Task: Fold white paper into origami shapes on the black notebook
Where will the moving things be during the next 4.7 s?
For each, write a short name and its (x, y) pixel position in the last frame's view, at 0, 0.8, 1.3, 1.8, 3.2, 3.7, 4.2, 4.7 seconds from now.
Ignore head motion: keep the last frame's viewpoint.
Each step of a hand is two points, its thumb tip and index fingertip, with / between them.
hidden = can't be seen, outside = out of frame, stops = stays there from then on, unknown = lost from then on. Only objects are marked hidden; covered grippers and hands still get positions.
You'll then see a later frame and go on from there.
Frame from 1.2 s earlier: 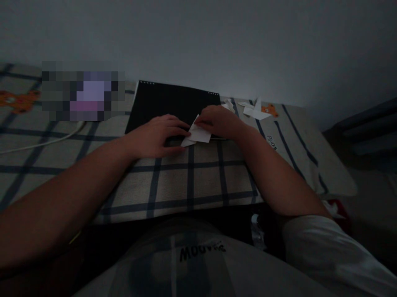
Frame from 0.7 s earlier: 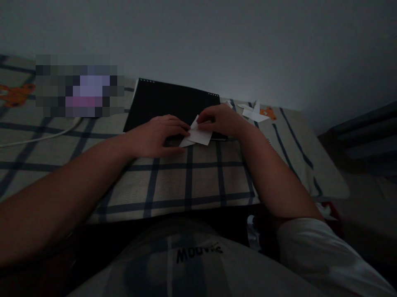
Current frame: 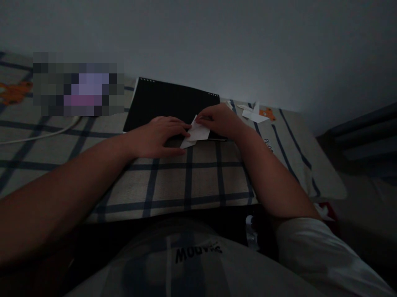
white folded origami paper: (197, 132) (197, 137) (195, 136) (194, 137) (197, 127) (193, 116) (189, 112) (189, 112)
left hand: (186, 152)/(188, 140) (185, 154)/(189, 143) (185, 150)/(190, 140) (186, 154)/(195, 142) (187, 153)/(195, 134) (188, 148)/(190, 123) (187, 151)/(190, 123) (187, 151)/(187, 126)
right hand: (198, 121)/(192, 124) (200, 125)/(198, 129) (200, 128)/(195, 129) (201, 128)/(196, 129) (199, 124)/(197, 114) (201, 117)/(194, 104) (195, 123)/(193, 129) (195, 125)/(189, 127)

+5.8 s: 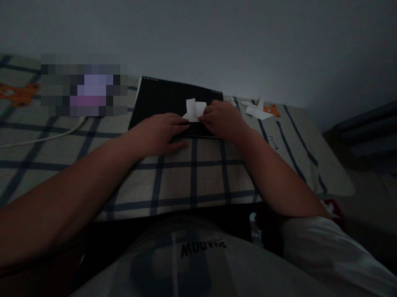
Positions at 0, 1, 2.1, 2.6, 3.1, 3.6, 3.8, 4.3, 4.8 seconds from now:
left hand: (187, 143)/(189, 127) (190, 147)/(193, 127) (189, 140)/(195, 119) (192, 140)/(194, 121) (189, 136)/(192, 116) (188, 136)/(191, 121) (188, 138)/(192, 124) (189, 138)/(194, 120) (189, 138)/(193, 120)
right hand: (203, 121)/(200, 124) (196, 118)/(192, 121) (203, 119)/(190, 120) (197, 119)/(194, 122) (198, 120)/(189, 122) (201, 108)/(190, 96) (199, 116)/(192, 94) (198, 114)/(190, 103) (198, 114)/(192, 105)

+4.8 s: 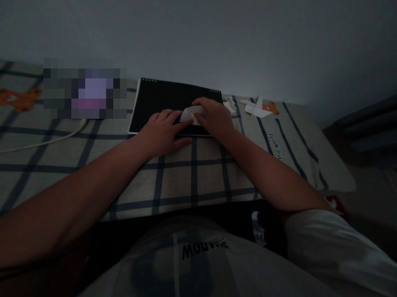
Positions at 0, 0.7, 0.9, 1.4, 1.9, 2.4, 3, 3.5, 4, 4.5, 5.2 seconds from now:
left hand: (189, 138)/(192, 120) (189, 138)/(192, 119) (189, 138)/(193, 119) (189, 138)/(191, 121) (189, 138)/(191, 121) (189, 140)/(190, 123) (189, 140)/(190, 122) (188, 140)/(189, 123) (186, 137)/(186, 118) (184, 133)/(181, 117) (184, 135)/(192, 115)
right hand: (197, 114)/(191, 105) (198, 118)/(197, 121) (199, 120)/(197, 124) (197, 121)/(193, 123) (196, 121)/(191, 121) (197, 123)/(191, 124) (195, 124)/(188, 120) (202, 123)/(198, 124) (199, 125)/(194, 125) (199, 123)/(190, 121) (197, 119)/(191, 121)

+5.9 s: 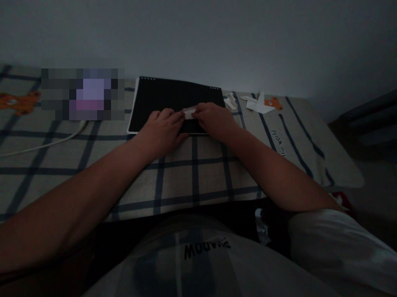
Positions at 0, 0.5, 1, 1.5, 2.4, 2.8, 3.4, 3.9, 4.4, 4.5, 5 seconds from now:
left hand: (186, 132)/(189, 118) (185, 132)/(188, 117) (189, 133)/(190, 118) (189, 134)/(193, 120) (189, 138)/(192, 119) (192, 140)/(191, 118) (193, 141)/(195, 121) (189, 136)/(194, 121) stops
right hand: (199, 115)/(194, 118) (199, 115)/(194, 119) (202, 117)/(196, 120) (200, 116)/(196, 121) (196, 117)/(187, 114) (199, 116)/(190, 116) (202, 103)/(197, 104) (203, 106)/(200, 104) (198, 105)/(197, 110) (198, 106)/(197, 110) (198, 115)/(194, 117)

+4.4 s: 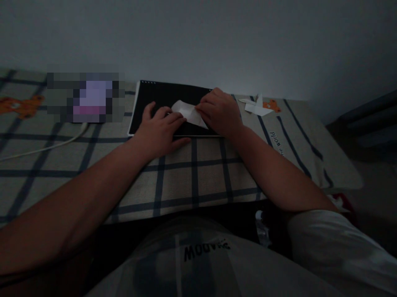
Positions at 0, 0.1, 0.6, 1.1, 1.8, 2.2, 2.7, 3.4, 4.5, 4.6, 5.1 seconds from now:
right hand: (197, 108)/(196, 113) (198, 109)/(196, 113) (197, 117)/(193, 120) (196, 119)/(193, 121) (198, 122)/(196, 123) (198, 122)/(200, 125) (199, 123)/(199, 127) (199, 122)/(194, 125) (201, 125)/(195, 127) (200, 125)/(194, 127) (199, 129)/(195, 129)

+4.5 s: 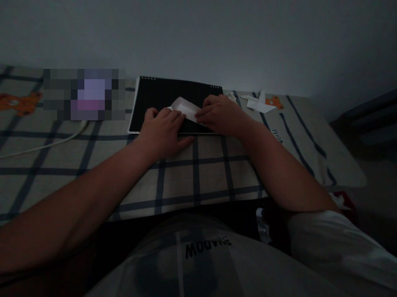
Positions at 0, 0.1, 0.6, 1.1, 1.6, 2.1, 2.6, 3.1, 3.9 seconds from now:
left hand: (192, 135)/(189, 116) (192, 136)/(191, 117) (193, 137)/(192, 118) (194, 137)/(192, 120) (196, 136)/(194, 123) (199, 137)/(196, 124) (202, 138)/(196, 123) (203, 140)/(199, 122) (205, 143)/(198, 123)
right hand: (202, 122)/(196, 124) (201, 122)/(195, 124) (200, 126)/(196, 126) (195, 129)/(195, 126) (196, 128)/(198, 125) (198, 122)/(196, 123) (201, 121)/(201, 124) (199, 120)/(199, 122) (198, 114)/(202, 115)

